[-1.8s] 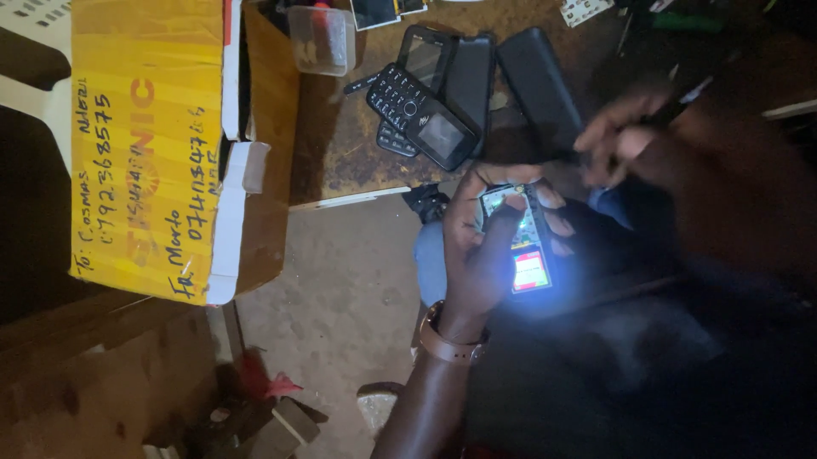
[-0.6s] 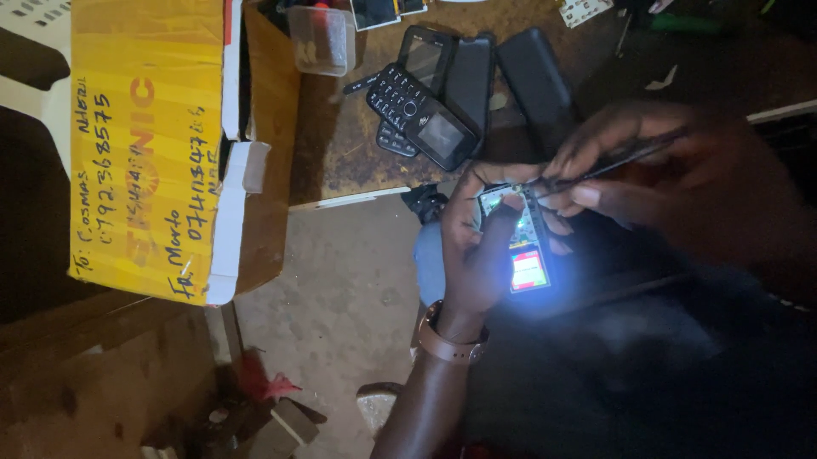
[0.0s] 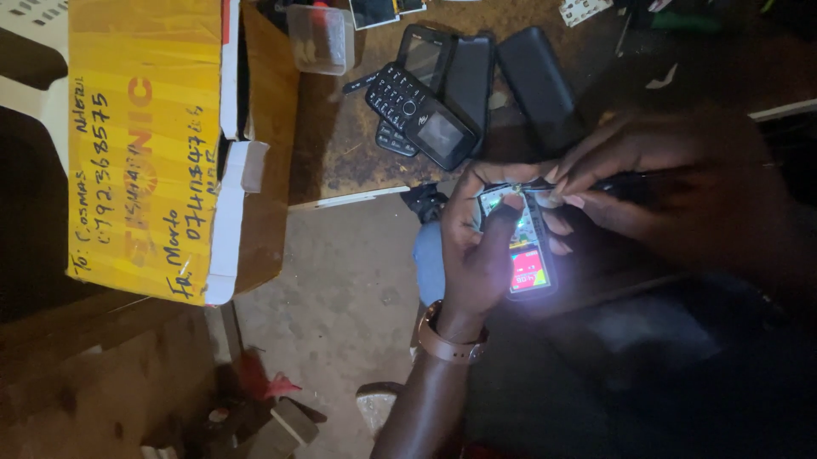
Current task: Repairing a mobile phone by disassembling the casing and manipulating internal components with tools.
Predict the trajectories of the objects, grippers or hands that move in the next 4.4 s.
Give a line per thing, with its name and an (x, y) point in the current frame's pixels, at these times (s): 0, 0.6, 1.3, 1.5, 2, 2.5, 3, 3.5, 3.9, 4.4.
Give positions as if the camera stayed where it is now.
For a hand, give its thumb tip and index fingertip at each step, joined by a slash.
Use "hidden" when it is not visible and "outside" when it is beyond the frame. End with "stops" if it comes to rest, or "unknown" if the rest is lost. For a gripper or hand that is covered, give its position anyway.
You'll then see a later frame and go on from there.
black tweezers: (613, 179) (618, 183) (633, 186) (633, 186) (633, 185) (634, 184) (635, 167) (631, 174) (617, 217) (608, 227)
left hand: (521, 195)/(530, 181) (520, 200)/(530, 176) (555, 227)/(536, 170) (550, 225)/(534, 167) (556, 225)/(535, 170) (557, 224)/(536, 169) (537, 216)/(535, 171) (527, 199)/(528, 168) stops
right hand: (562, 208)/(561, 196) (558, 210)/(558, 200) (568, 208)/(565, 200) (568, 214)/(561, 199) (577, 215)/(565, 191) (574, 213)/(567, 191) (593, 188)/(596, 176) (581, 195)/(588, 180) (583, 242)/(562, 208) (599, 262)/(559, 223)

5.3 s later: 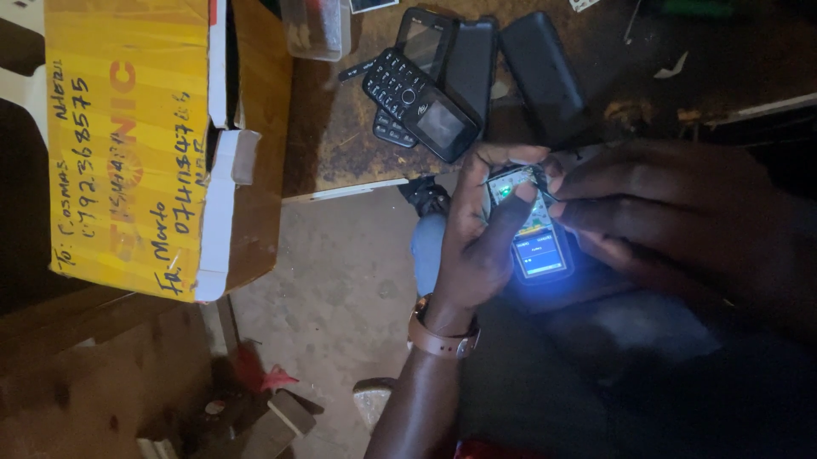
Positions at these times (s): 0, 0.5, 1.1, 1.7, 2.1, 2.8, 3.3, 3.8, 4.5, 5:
black tweezers: (603, 236) (614, 225) (638, 174) (605, 229) (604, 230) (615, 221) (646, 161) (653, 157) (658, 154) (662, 151)
right hand: (604, 277)/(560, 226) (597, 246)/(568, 215) (565, 188)/(580, 216) (602, 254)/(558, 217) (614, 263)/(561, 222) (586, 238)/(568, 209) (577, 166)/(591, 169) (572, 166)/(590, 169) (576, 170)/(593, 166) (581, 165)/(598, 164)

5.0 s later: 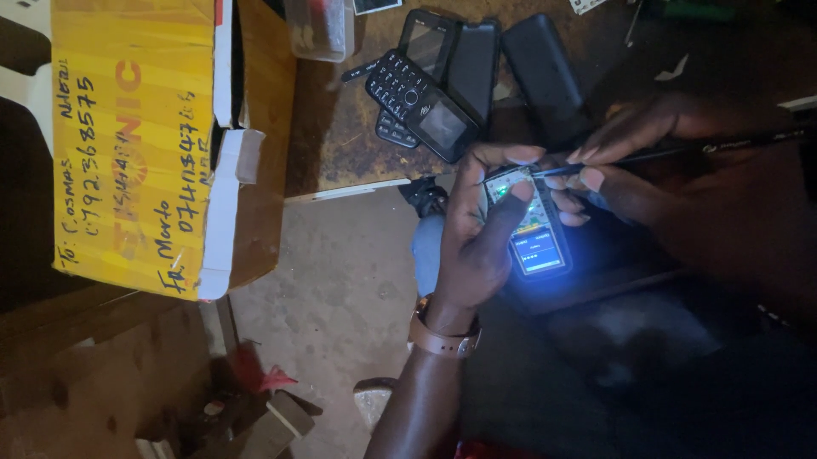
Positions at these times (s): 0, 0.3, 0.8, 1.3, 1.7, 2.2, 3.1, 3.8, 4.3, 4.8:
right hand: (581, 167)/(598, 165) (583, 164)/(598, 161) (554, 182)/(574, 221) (565, 180)/(567, 179) (568, 173)/(588, 165) (569, 164)/(592, 163) (578, 164)/(600, 159) (577, 163)/(604, 165) (575, 163)/(609, 163) (579, 167)/(610, 163)

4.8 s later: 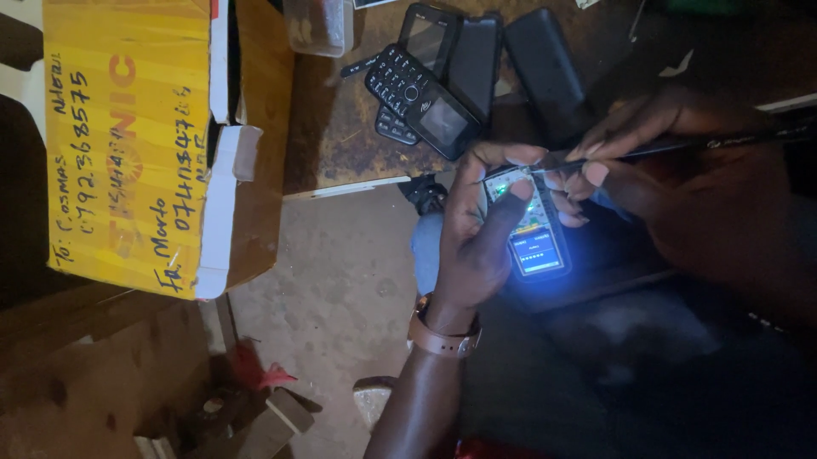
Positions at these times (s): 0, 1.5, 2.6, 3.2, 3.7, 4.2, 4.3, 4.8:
opened mobile phone with exposed keypad board: (527, 223) (529, 223) (530, 224) (532, 225) (537, 222) (567, 240) (593, 238) (592, 164)
black tweezers: (654, 149) (668, 158) (668, 165) (670, 162) hidden hidden hidden hidden
left hand: (524, 189)/(531, 158) (524, 188)/(530, 158) (525, 187)/(534, 160) (526, 185)/(536, 161) (518, 180)/(517, 154) (518, 193)/(503, 163) (534, 190)/(519, 161) (486, 124)/(471, 100)
right hand: (581, 165)/(613, 161) (581, 172)/(608, 167) (573, 180)/(594, 176) (581, 179)/(596, 171) (678, 83)/(697, 71) (699, 74)/(673, 38) (705, 64)/(696, 38) (604, 178)/(619, 204)

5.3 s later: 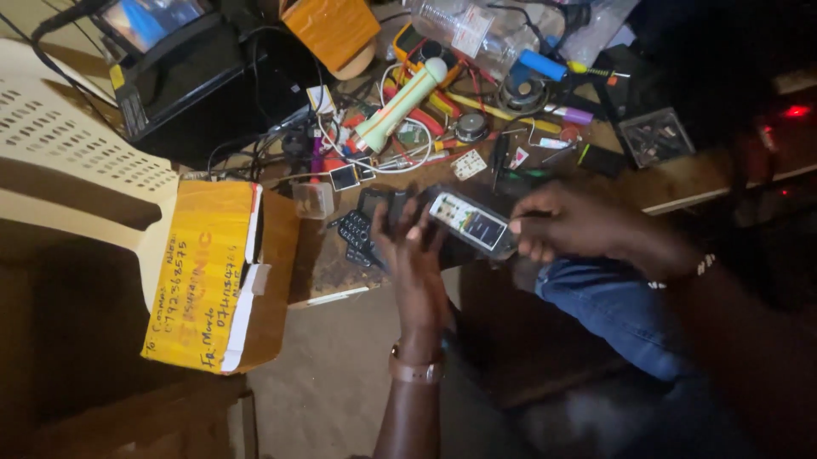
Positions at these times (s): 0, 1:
opened mobile phone with exposed keypad board: (470, 222) (464, 184)
left hand: (413, 227)/(382, 201) (406, 290)/(434, 281)
right hand: (515, 223)/(512, 232) outside

